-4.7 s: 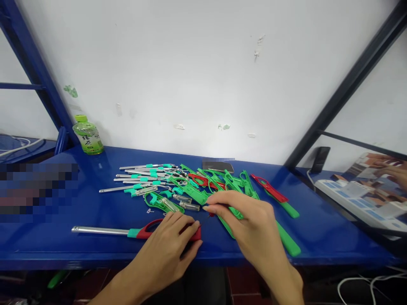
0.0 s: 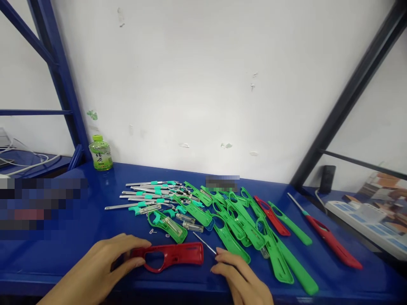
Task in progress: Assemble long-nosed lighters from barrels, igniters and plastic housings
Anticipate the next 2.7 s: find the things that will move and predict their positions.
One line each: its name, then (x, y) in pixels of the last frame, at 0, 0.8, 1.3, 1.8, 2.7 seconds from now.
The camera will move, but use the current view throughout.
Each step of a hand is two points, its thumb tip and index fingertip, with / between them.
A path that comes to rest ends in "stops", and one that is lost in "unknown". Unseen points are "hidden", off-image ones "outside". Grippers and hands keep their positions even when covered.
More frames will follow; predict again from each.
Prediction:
open red housing half: (172, 254) (174, 253) (171, 255) (172, 267) (166, 270)
metal barrel with teal collar and wires: (141, 204) (140, 202) (132, 195) (135, 260) (133, 256)
left hand: (147, 257)/(152, 250) (130, 205)/(136, 204) (123, 207)/(130, 201) (114, 267)/(131, 256) (130, 258)/(133, 260)
right hand: (224, 270)/(210, 273) (192, 265)/(182, 259) (194, 268)/(186, 265) (200, 272)/(192, 255) (203, 277)/(192, 268)

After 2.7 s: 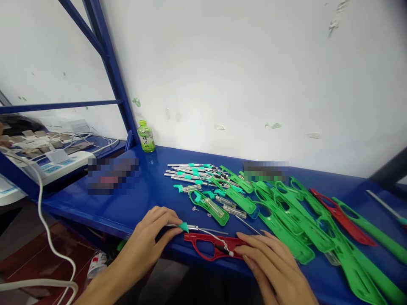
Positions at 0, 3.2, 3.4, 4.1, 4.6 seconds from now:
open red housing half: (218, 247) hidden hidden (222, 240) (221, 245)
left hand: (178, 227)/(180, 228) (184, 228)/(194, 223) (185, 228)/(195, 227) (186, 228)/(194, 230) (191, 232)/(194, 230)

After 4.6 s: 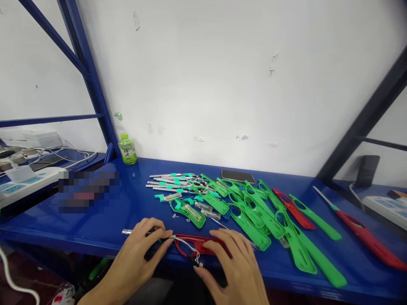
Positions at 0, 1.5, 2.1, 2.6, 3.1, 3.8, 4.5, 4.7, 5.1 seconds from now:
metal barrel with teal collar and wires: (159, 234) (166, 229) (163, 230) (161, 233) stops
teal plastic trigger: (177, 205) (177, 205) (177, 205) (177, 205) (177, 205) (177, 205) (179, 204) (175, 210) (168, 215)
left hand: (171, 237)/(174, 236) (185, 235)/(190, 240) (181, 237)/(187, 241) (184, 238)/(188, 242) (170, 210)/(174, 210) (179, 205)/(173, 207) (176, 200)/(173, 208) (174, 197)/(170, 208) (170, 215)/(170, 209)
right hand: (204, 260)/(205, 245) (207, 245)/(200, 243) stops

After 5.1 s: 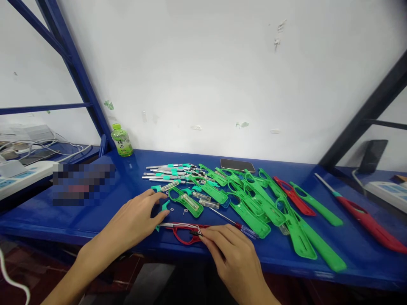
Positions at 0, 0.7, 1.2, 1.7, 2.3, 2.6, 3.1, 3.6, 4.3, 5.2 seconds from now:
teal plastic trigger: (165, 207) (176, 198) (173, 202) (181, 210) (190, 233) (187, 239) (188, 234) (188, 233) (192, 235) (192, 235)
left hand: (167, 206)/(167, 200) (174, 199)/(179, 192) (178, 207)/(182, 200) (185, 208)/(189, 209) (191, 225)/(194, 231) (182, 235)/(185, 236) (180, 230)/(186, 230) (181, 229)/(186, 231) (183, 231)/(191, 230) (183, 229)/(192, 229)

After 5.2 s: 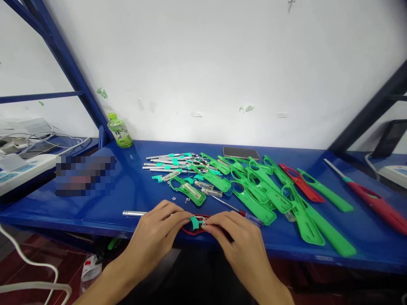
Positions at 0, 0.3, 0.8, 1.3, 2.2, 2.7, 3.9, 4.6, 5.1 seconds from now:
left hand: (185, 217)/(194, 218) (183, 215)/(194, 214) (181, 215)/(194, 213) (179, 217)/(195, 215) (189, 224)/(195, 217) (192, 223)/(196, 226) (193, 225)/(196, 223) (191, 223)/(193, 222) (177, 211)/(189, 209)
right hand: (207, 224)/(205, 229) (207, 224)/(205, 228) (207, 224)/(204, 228) (207, 226)/(203, 229) (212, 215)/(202, 219) (210, 214)/(203, 221) (211, 212)/(205, 220) (209, 213)/(202, 218) (197, 228)/(200, 219)

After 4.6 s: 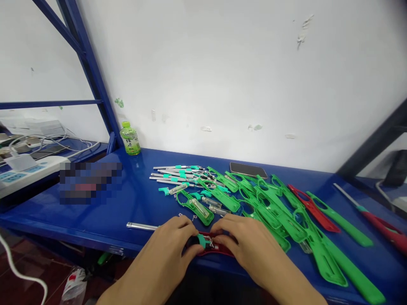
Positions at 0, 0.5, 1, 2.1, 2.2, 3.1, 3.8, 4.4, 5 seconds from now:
left hand: (198, 243)/(200, 243) (183, 227)/(196, 226) (187, 231)/(194, 238) (184, 232)/(192, 241) (185, 232)/(192, 241) (185, 232)/(191, 243) (185, 226)/(190, 236) (188, 227)/(191, 239) (190, 229)/(194, 241)
right hand: (218, 233)/(210, 238) (206, 250)/(208, 240) (207, 256)/(207, 243) (213, 256)/(210, 241) (212, 255)/(209, 240) (216, 241)/(213, 239) (218, 235)/(210, 238) (212, 235)/(212, 241) (215, 239)/(213, 242)

